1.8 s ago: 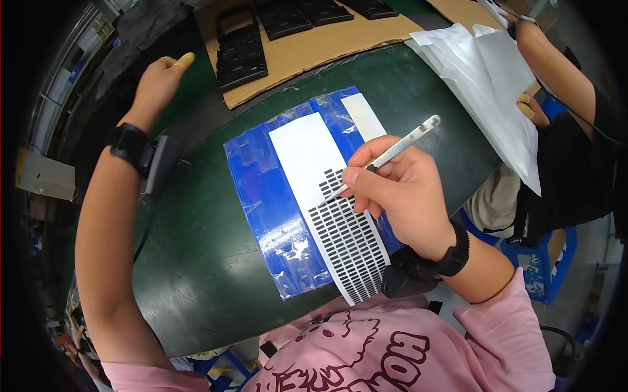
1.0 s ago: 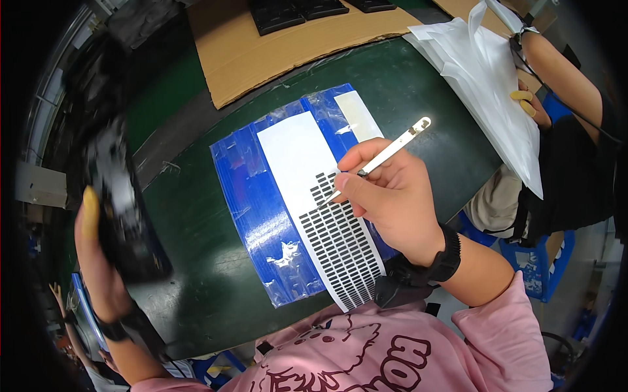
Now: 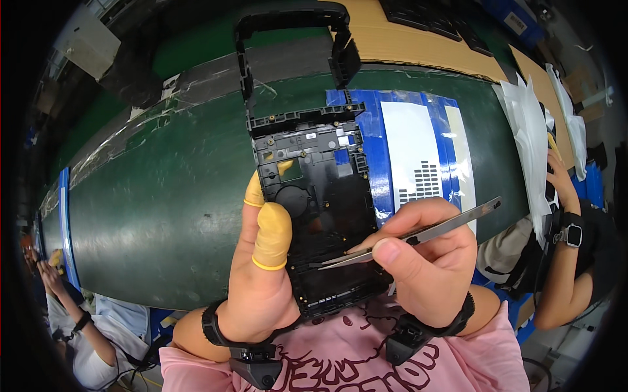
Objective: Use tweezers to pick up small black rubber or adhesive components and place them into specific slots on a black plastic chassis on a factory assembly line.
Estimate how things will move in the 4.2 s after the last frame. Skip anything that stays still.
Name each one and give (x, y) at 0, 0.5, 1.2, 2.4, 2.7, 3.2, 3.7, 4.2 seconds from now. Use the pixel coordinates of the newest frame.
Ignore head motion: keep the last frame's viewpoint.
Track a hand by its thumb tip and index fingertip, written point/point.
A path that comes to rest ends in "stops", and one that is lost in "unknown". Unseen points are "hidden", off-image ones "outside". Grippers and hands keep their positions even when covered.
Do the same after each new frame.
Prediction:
metal tweezers: (412, 238) (411, 237) (427, 237) (484, 193) (435, 221) (416, 217) (416, 218) (418, 224)
black plastic chassis: (314, 176) (311, 173) (324, 168) (339, 170) (340, 177) (327, 177) stops
small black adhesive pad: hidden hidden hidden hidden (337, 248) (324, 246) stops
left hand: (270, 200)/(296, 163) (274, 207)/(297, 160) (332, 278)/(291, 173) (278, 201)/(291, 162) (293, 206)/(307, 168) (289, 211)/(311, 171) (292, 213)/(310, 171) (287, 216)/(308, 172)
right hand: (379, 254)/(386, 225) (379, 252)/(383, 222) (400, 247)/(405, 216) (466, 193)/(469, 173) (403, 242)/(409, 204) (389, 230)/(394, 197) (385, 230)/(391, 203) (383, 234)/(391, 211)

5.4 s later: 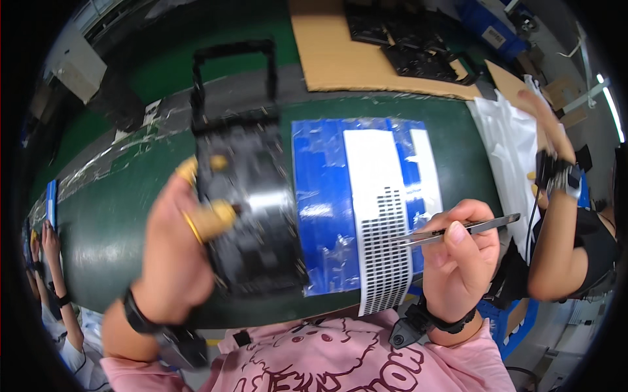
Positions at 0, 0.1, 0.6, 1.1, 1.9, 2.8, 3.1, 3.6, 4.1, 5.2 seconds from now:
metal tweezers: (459, 230) (471, 225) (475, 225) (470, 226) (438, 198) (437, 237) (380, 248) (374, 246) (440, 215) (403, 243)
black plastic chassis: (245, 176) (255, 90) (255, 2) (255, 2) hidden hidden hidden hidden hidden hidden
black plastic chassis: (427, 65) (427, 65) (427, 65) (435, 82) (283, 198) (295, 200) (290, 203) (286, 200) (281, 195) (306, 212)
small black adhesive pad: hidden hidden hidden hidden hidden (363, 265) (297, 279) (293, 277) hidden hidden
left hand: (233, 197)/(233, 151) (223, 94)/(240, 78) (340, 33)/(345, 21) (409, 62)/(397, 53) (248, 259)/(245, 194) (265, 236)/(272, 196) (265, 238)/(274, 199) (271, 241)/(269, 194) (301, 293)/(255, 202) (264, 236)/(288, 205)
right hand: (452, 231)/(453, 209) (466, 226)/(466, 209) (470, 220)/(469, 209) (458, 223)/(457, 212) (413, 204)/(416, 195) (422, 232)/(425, 215) (350, 262)/(355, 236) (345, 258)/(350, 235) (423, 220)/(429, 200) (378, 254)/(385, 225)

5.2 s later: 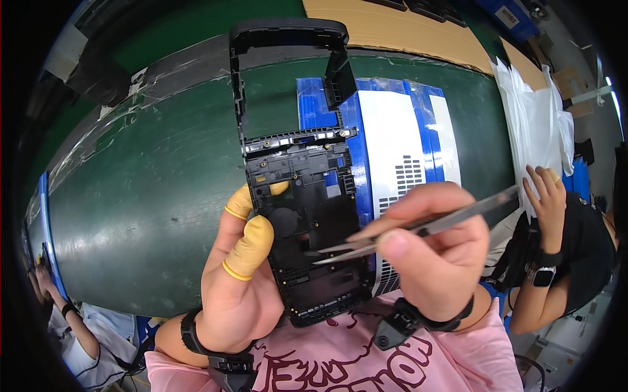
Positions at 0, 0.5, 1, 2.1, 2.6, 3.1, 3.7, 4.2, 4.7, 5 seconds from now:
metal tweezers: (420, 229) (386, 217) hidden hidden hidden hidden (458, 189) (460, 184) (402, 224) (391, 226)
black plastic chassis: (302, 186) (302, 182) hidden outside outside hidden hidden hidden hidden hidden
black plastic chassis: outside outside outside outside outside (192, 52) (262, 173) (273, 161) (304, 170) (299, 165)
small black adhesive pad: (312, 254) (291, 249) hidden hidden hidden hidden hidden hidden hidden hidden
small black adhesive pad: hidden hidden hidden hidden hidden hidden hidden hidden (315, 242) (301, 252)
right hand: (390, 242)/(399, 206) (357, 232)/(361, 198) unknown

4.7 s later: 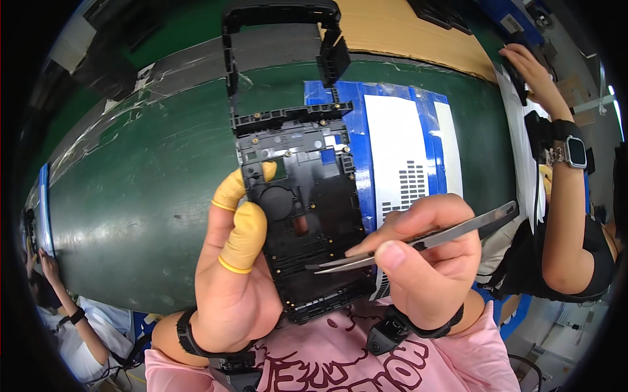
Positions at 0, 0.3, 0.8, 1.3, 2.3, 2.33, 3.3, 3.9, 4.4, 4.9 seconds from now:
metal tweezers: (420, 244) (408, 248) (413, 246) (411, 242) (472, 193) (469, 193) (430, 230) (417, 225) (413, 223) (481, 216)
black plastic chassis: (299, 176) (278, 168) (281, 171) (284, 168) (281, 149) (280, 151) (314, 174) hidden hidden (312, 190)
small black adhesive pad: (311, 267) (293, 279) (298, 279) (299, 276) hidden hidden hidden hidden hidden hidden
small black adhesive pad: hidden hidden hidden hidden hidden hidden (308, 255) (302, 249) (297, 247) hidden
left hand: (240, 203)/(276, 160) (222, 202)/(262, 160) (225, 208)/(266, 162) (230, 209)/(272, 158) (292, 272)/(222, 152) (277, 264)/(217, 153) (256, 207)/(270, 156) unknown
right hand: (382, 251)/(392, 225) (367, 258)/(376, 224) (370, 258)/(378, 224) (372, 250)/(380, 217) (457, 191)/(465, 173) (454, 191)/(462, 173) (390, 249)/(399, 203) (385, 232)/(397, 195) (375, 238)/(380, 194) (481, 212)/(482, 180)

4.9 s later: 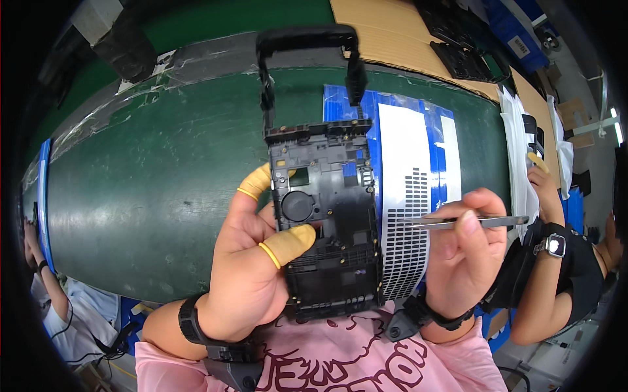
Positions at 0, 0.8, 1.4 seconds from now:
metal tweezers: (466, 223) (502, 223) (493, 216)
black plastic chassis: (467, 63) (467, 63) (463, 47)
left hand: (306, 230)/(288, 166) (417, 7)/(414, 3) (450, 27)/(444, 33)
right hand: (466, 220)/(470, 192) (501, 218)/(500, 205) (483, 211)/(484, 195)

